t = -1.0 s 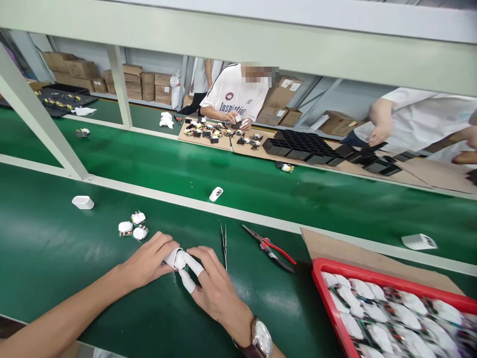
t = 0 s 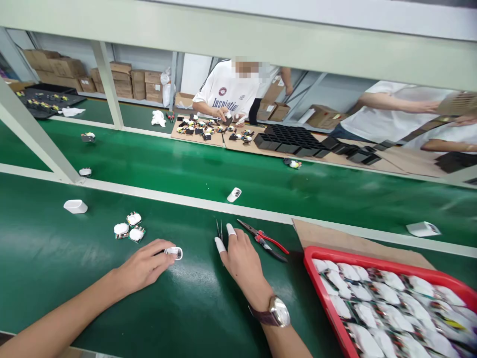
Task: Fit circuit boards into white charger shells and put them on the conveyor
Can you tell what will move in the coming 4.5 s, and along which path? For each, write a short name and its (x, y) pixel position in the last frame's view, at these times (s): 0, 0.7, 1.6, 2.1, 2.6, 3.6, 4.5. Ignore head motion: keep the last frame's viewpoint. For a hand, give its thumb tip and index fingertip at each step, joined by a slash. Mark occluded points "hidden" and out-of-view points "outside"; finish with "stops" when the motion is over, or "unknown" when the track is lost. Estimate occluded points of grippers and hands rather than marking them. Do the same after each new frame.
white charger shell: (173, 254) (163, 257) (171, 250) (168, 252) (166, 253) (218, 266) (169, 178)
metal tweezers: (220, 232) (183, 247) (188, 250) (186, 251) (184, 251) (217, 231) (217, 231)
left hand: (170, 262)/(178, 263) (170, 261)/(174, 251) (171, 263)/(174, 251) (170, 262)/(172, 249) (171, 262)/(172, 248) (179, 246)/(179, 246) (91, 202)/(84, 191)
right hand: (220, 236)/(221, 228) (203, 251)/(194, 250) (204, 261)/(196, 269) (207, 261)/(201, 271) (199, 260)/(193, 267) (186, 268)/(189, 241) (193, 204)/(196, 198)

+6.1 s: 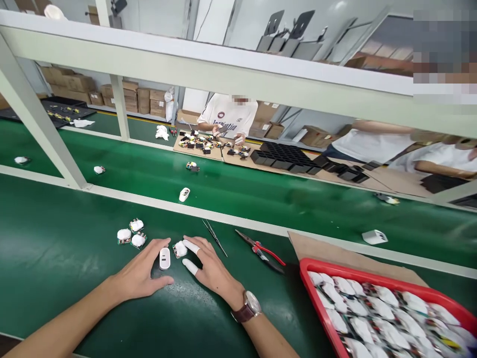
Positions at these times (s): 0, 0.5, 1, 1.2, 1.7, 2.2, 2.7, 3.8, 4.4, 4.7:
metal tweezers: (215, 238) (215, 238) (215, 238) (215, 238) (215, 238) (210, 228) (187, 260) (183, 258) (229, 251) (229, 251)
white charger shell: (165, 259) (169, 259) (168, 260) (168, 261) (173, 266) (177, 262) (174, 264) (175, 265) (178, 263) (183, 268)
white-padded circuit board: (180, 249) (194, 253) (183, 252) (182, 250) (183, 252) hidden hidden hidden hidden hidden
left hand: (168, 277)/(170, 240) (168, 268)/(172, 240) (167, 268)/(173, 242) (168, 270)/(173, 242) (167, 274)/(178, 258) (170, 269)/(178, 270) (171, 272)/(170, 255) (171, 271)/(169, 251) (174, 271)/(174, 277) (176, 256)/(173, 266)
right hand: (189, 259)/(182, 239) (187, 270)/(180, 258) (185, 271)/(178, 266) (184, 271)/(177, 262) (175, 277)/(171, 265) (216, 237)/(210, 229) (205, 268)/(194, 265) (203, 261)/(192, 262) (197, 256)/(185, 242) (172, 281)/(176, 247)

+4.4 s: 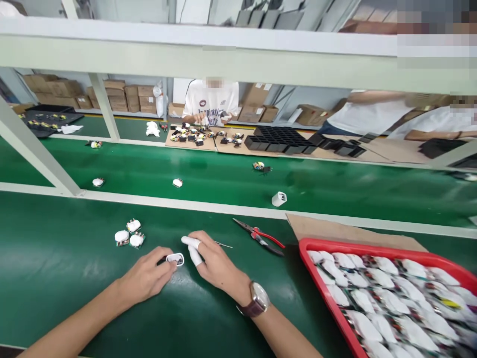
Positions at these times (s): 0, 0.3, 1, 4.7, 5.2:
white charger shell: (175, 260) (178, 263) (157, 202) hidden hidden
left hand: (172, 268)/(173, 273) (172, 253)/(170, 262) (158, 205)/(153, 197) outside outside
right hand: (193, 250)/(180, 238) (171, 277)/(171, 244) (201, 239)/(196, 225) unknown

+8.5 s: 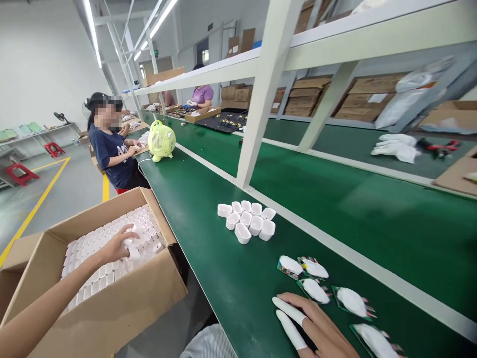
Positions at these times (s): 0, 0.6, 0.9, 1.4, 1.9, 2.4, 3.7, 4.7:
handful of white charger shells: (134, 246) (206, 207) (212, 205) stops
white charger shell: hidden hidden hidden hidden hidden hidden (335, 273) outside
white-padded circuit board: (376, 342) (376, 342) (376, 342) (376, 342) (376, 342) (376, 342) outside outside
left hand: (125, 252)/(138, 240) (213, 216)/(222, 208) (225, 210)/(224, 201) (224, 186)/(218, 181) (231, 208)/(233, 203) (239, 201)/(232, 202) (335, 285)/(327, 283) outside

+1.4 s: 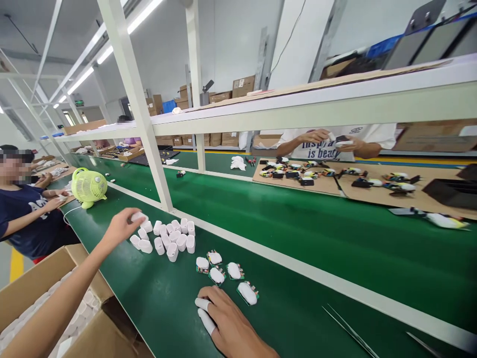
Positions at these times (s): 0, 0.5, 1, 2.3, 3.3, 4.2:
white charger shell: hidden hidden hidden (213, 258) (261, 310) (255, 316)
white-padded circuit board: (247, 292) (247, 292) (247, 292) (275, 313) (286, 317) (270, 326)
left hand: (144, 219)/(142, 215) (156, 235)/(159, 230) (161, 227)/(159, 230) (215, 266)/(212, 268) (261, 327)/(265, 290) (264, 334)/(268, 309)
right hand: (206, 307)/(198, 309) (205, 307)/(196, 309) (207, 307)/(198, 310) (285, 321)/(267, 303) (301, 333)/(290, 302) (290, 352)/(278, 320)

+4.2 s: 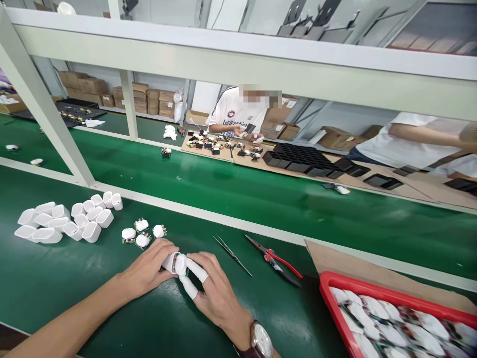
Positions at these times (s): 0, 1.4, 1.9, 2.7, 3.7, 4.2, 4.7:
metal tweezers: (233, 256) (220, 239) (189, 267) (187, 264) (191, 265) (190, 265) (196, 258)
white charger shell: (171, 263) (178, 263) (175, 268) (177, 270) (180, 267) stops
left hand: (176, 272)/(180, 253) (177, 271)/(181, 274) (183, 286)/(180, 250) (184, 288)/(182, 252) (178, 278)/(186, 247) (177, 274)/(185, 246) (178, 276)/(184, 268)
right hand: (191, 276)/(185, 260) (222, 250)/(216, 241) (214, 287)/(205, 291) (205, 282)/(198, 285) (208, 280)/(205, 287) (204, 274)/(200, 283) (213, 264)/(204, 265)

